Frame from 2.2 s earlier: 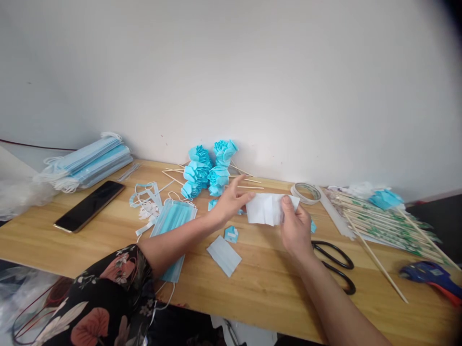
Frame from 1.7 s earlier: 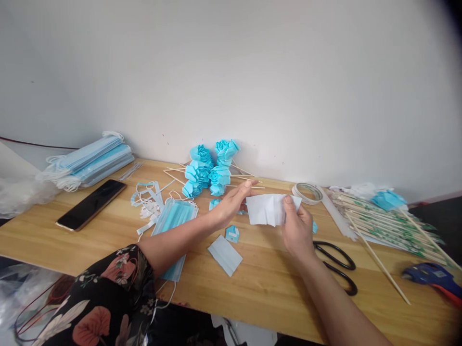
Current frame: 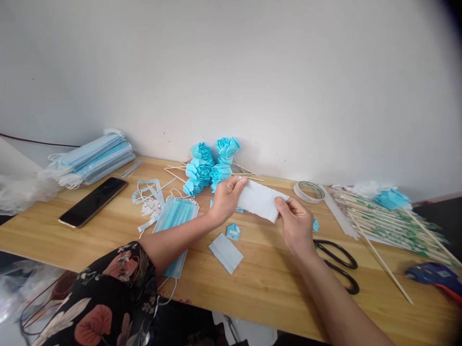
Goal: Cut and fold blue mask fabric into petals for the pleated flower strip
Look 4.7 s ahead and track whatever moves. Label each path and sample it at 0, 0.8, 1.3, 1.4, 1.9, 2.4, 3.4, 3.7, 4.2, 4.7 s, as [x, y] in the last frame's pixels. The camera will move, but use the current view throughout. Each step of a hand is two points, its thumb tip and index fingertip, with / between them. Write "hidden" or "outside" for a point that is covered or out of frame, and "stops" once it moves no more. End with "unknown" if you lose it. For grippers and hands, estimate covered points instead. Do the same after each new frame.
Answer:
blue and white mask fabric piece: [261, 201] [262, 201] [263, 203] [264, 202] [263, 201] [261, 201] [255, 208] [251, 200] [252, 204] [250, 212]
left hand: [246, 178]/[240, 191] [248, 181]/[241, 195] [249, 185]/[250, 195] [249, 184]/[253, 192] [249, 184]/[243, 197] [250, 182]/[235, 194] [251, 183]/[240, 195] [248, 177]/[239, 189] [251, 179]/[241, 191] [260, 193]/[247, 203]
right hand: [276, 198]/[274, 204] [284, 195]/[278, 206] [289, 196]/[286, 212] [290, 196]/[286, 211] [286, 194]/[280, 203] [283, 194]/[279, 202] [273, 206]/[268, 196] [271, 214]/[259, 204] [271, 210]/[263, 208] [261, 213]/[253, 214]

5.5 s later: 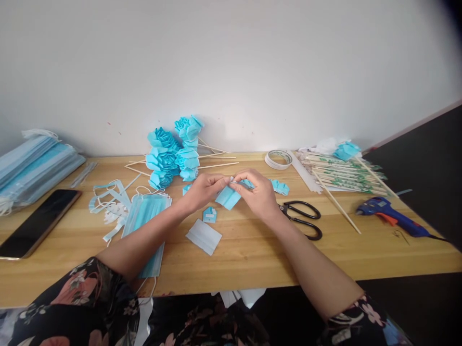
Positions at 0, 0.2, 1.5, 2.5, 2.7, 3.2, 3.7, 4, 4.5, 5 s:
blue and white mask fabric piece: [229, 195] [230, 196] [230, 196] [225, 187] [222, 185] [222, 185] [220, 185] [220, 185] [214, 182] [206, 174]
left hand: [232, 178]/[224, 194] [235, 185]/[232, 193] [228, 190]/[230, 192] [224, 184]/[219, 187] [218, 179]/[215, 183] [223, 181]/[218, 177] [219, 184]/[217, 191] [217, 188]/[214, 196] [217, 179]/[216, 182] [207, 172]/[210, 173]
right hand: [231, 183]/[234, 185] [233, 182]/[234, 174] [234, 182]/[234, 188] [227, 189]/[228, 191] [230, 186]/[232, 189] [231, 188]/[232, 191] [232, 187]/[229, 180] [229, 189]/[228, 187] [282, 189]/[276, 185] [295, 225]/[289, 212]

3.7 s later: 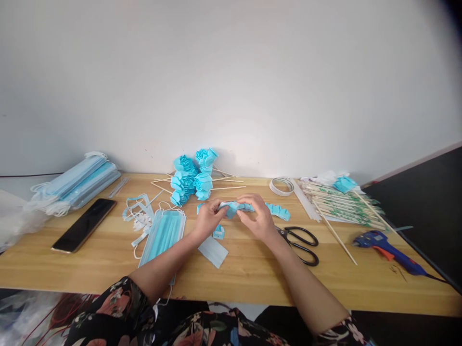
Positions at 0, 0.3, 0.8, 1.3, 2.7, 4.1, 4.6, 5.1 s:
blue and white mask fabric piece: [230, 208] [230, 207] [225, 204] [220, 197] [214, 193] [221, 197] stops
black-handled scissors: [292, 240] [292, 240] [292, 240] [288, 240] [242, 226] [247, 220] stops
left hand: [229, 206]/[227, 212] [227, 209]/[224, 216] [228, 203]/[227, 204] [221, 197]/[222, 196] [215, 192]/[221, 189] [221, 196]/[219, 200] stops
right hand: [240, 210]/[237, 204] [237, 211]/[236, 210] [281, 215]/[277, 212] [293, 249]/[289, 237] [245, 224]/[226, 221] [255, 211]/[230, 215] [251, 212]/[230, 218] [247, 214]/[230, 219]

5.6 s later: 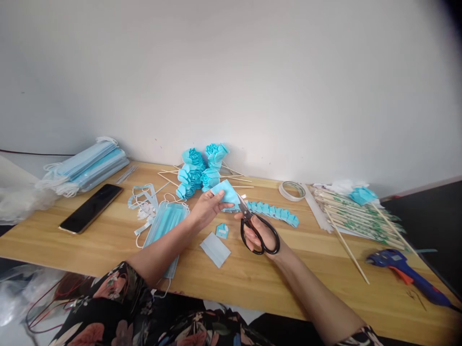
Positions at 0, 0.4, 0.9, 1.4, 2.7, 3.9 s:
blue and white mask fabric piece: [226, 192] [226, 194] [224, 195] [232, 202] stops
left hand: [227, 192]/[228, 195] [228, 194]/[230, 197] [229, 195]/[232, 197] [236, 202]/[240, 205] [233, 199]/[239, 202] [236, 204]/[240, 207]
right hand: [252, 215]/[236, 218] [264, 216]/[234, 215] [256, 219]/[234, 206] [257, 216]/[237, 204] [261, 217]/[235, 205] [258, 214]/[237, 208]

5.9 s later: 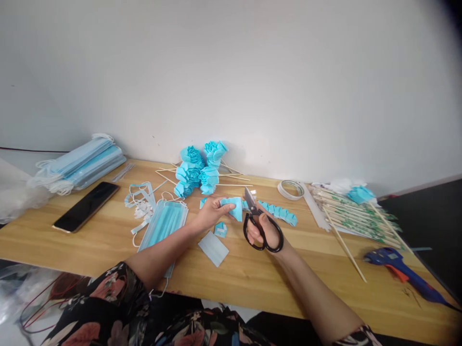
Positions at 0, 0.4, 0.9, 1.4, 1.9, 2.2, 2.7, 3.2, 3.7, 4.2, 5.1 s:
blue and white mask fabric piece: [232, 208] [230, 203] [226, 197] [227, 199] [231, 210] [236, 215] [237, 220] [231, 215] [249, 213] [232, 225] [247, 208]
black-handled scissors: [258, 220] [267, 213] [294, 242] [317, 259] stops
left hand: [239, 205]/[235, 210] [234, 201]/[231, 205] [230, 196]/[228, 198] [231, 199]/[228, 199] [239, 210]/[233, 211] [240, 211]/[233, 212] [239, 214]/[230, 215] [236, 208]/[221, 209] [217, 253]/[223, 232] [219, 225]/[227, 220] [222, 213]/[223, 221]
right hand: [263, 213]/[242, 202] [280, 212]/[250, 201] [287, 246]/[283, 222] [315, 260]/[306, 240] [238, 211]/[237, 197] [245, 207]/[243, 207] [246, 217]/[246, 218] [239, 211]/[239, 212] [253, 209]/[252, 210] [233, 214]/[231, 215] [254, 198]/[250, 194]

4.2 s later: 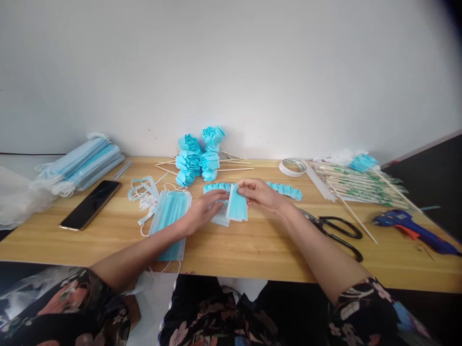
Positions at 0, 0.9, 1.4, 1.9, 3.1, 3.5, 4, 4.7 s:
blue and white mask fabric piece: [238, 203] [252, 185] [245, 192] [229, 189] [229, 198] [229, 199] [228, 195] [223, 193]
pale blue mask fabric rectangle: hidden [227, 198] [232, 221] stops
left hand: [225, 204]/[232, 200] [227, 193]/[229, 203] [234, 208]/[237, 190] [226, 194]/[232, 189] [229, 195]/[224, 202] [227, 193]/[222, 201] [229, 195]/[227, 199] [225, 191]/[221, 193]
right hand: [238, 191]/[236, 194] [257, 174]/[253, 172] [249, 180]/[245, 178] [251, 174]/[247, 166] [233, 194]/[227, 182] [231, 197]/[225, 187] [232, 195]/[227, 185] [237, 195]/[229, 188]

